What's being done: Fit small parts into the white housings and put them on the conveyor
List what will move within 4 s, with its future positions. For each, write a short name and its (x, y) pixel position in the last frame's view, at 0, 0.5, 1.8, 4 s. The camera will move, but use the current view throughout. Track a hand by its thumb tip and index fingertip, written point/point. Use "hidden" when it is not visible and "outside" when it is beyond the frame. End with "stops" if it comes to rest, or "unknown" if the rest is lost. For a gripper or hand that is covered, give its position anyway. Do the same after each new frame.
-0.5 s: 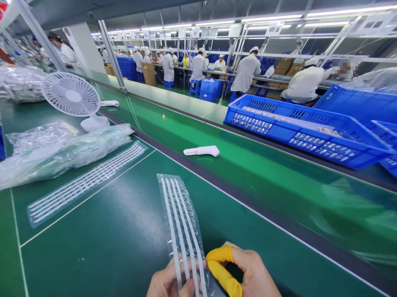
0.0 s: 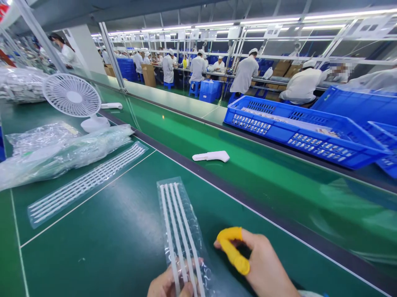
white plastic housing: (211, 156) (223, 161) (246, 241) hidden
right hand: (226, 246)/(218, 248) (237, 169)/(235, 171) (266, 245)/(284, 269) (314, 266)/(310, 288)

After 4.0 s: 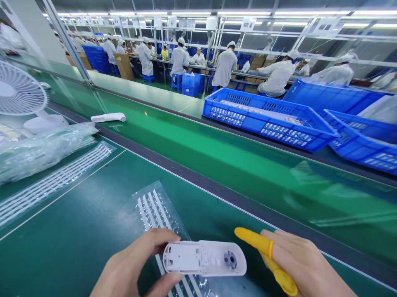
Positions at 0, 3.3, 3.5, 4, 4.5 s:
clear plastic parts sheet with white strips: (171, 243) hidden hidden hidden (175, 251)

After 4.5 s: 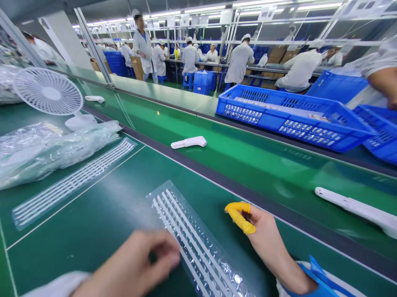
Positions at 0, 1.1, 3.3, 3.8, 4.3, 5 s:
clear plastic parts sheet with white strips: (192, 245) (192, 245) (192, 245) (192, 245) (192, 245) (195, 235)
white plastic housing: (189, 143) (220, 212) hidden hidden (224, 226) (365, 211)
left hand: (178, 228)/(180, 234) (198, 218)/(203, 217) unknown
right hand: (227, 215)/(224, 213) (258, 222)/(265, 239) (258, 258)/(233, 215) (254, 257)/(231, 212) (244, 238)/(234, 215) (274, 178)/(281, 163)

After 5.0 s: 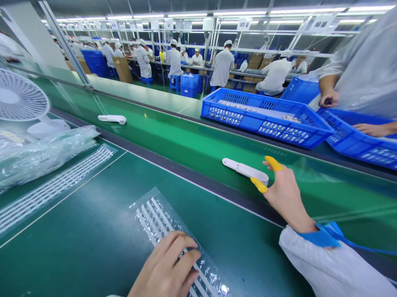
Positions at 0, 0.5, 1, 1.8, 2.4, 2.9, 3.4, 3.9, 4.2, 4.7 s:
clear plastic parts sheet with white strips: (177, 246) (174, 247) (176, 248) (156, 266) (156, 270) (155, 272) (160, 268) (175, 263) stops
white plastic housing: (112, 119) (112, 119) (112, 119) (112, 119) (112, 119) (112, 119) (112, 119) (112, 119) (112, 119) (178, 145)
left hand: (194, 258)/(201, 258) (183, 241)/(194, 247) (172, 218)/(176, 225) (187, 244)/(193, 251) (193, 244)/(199, 250) (190, 246)/(201, 252) (190, 253)/(201, 247) (165, 202)/(168, 204) (158, 153)/(159, 142) (173, 151)/(172, 148)
right hand: (254, 178)/(259, 163) (221, 209)/(216, 210) (211, 228)/(208, 229) (215, 232)/(211, 211) (214, 244)/(206, 253) (216, 249)/(211, 259) (214, 216)/(215, 218) (216, 214)/(218, 216) (216, 214)/(218, 216) (216, 213)/(219, 220)

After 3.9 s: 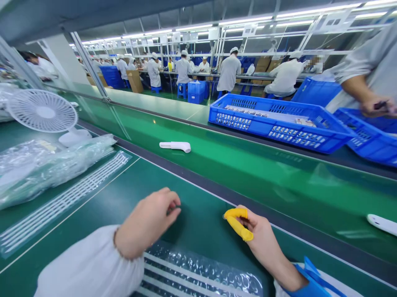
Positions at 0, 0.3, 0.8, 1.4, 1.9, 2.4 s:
white plastic housing: (176, 146) (176, 146) (188, 155) (204, 230) (207, 239) (209, 241)
left hand: (177, 206)/(179, 208) (169, 159)/(169, 149) (183, 157)/(181, 154) (183, 232)/(196, 224) (186, 248)/(199, 236) (188, 250)/(199, 237)
right hand: (226, 220)/(228, 223) (226, 220)/(228, 223) (226, 220)/(230, 227) (238, 233)/(243, 250) (248, 250)/(243, 265) (258, 252)/(248, 262)

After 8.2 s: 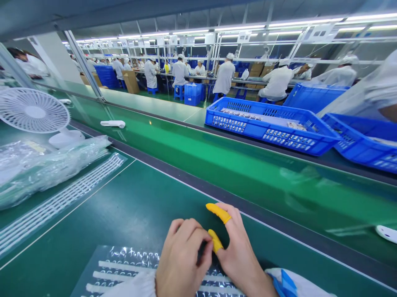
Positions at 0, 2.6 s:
clear plastic parts sheet with white strips: (158, 275) (168, 270)
left hand: (205, 237)/(213, 244) (200, 255)/(205, 254)

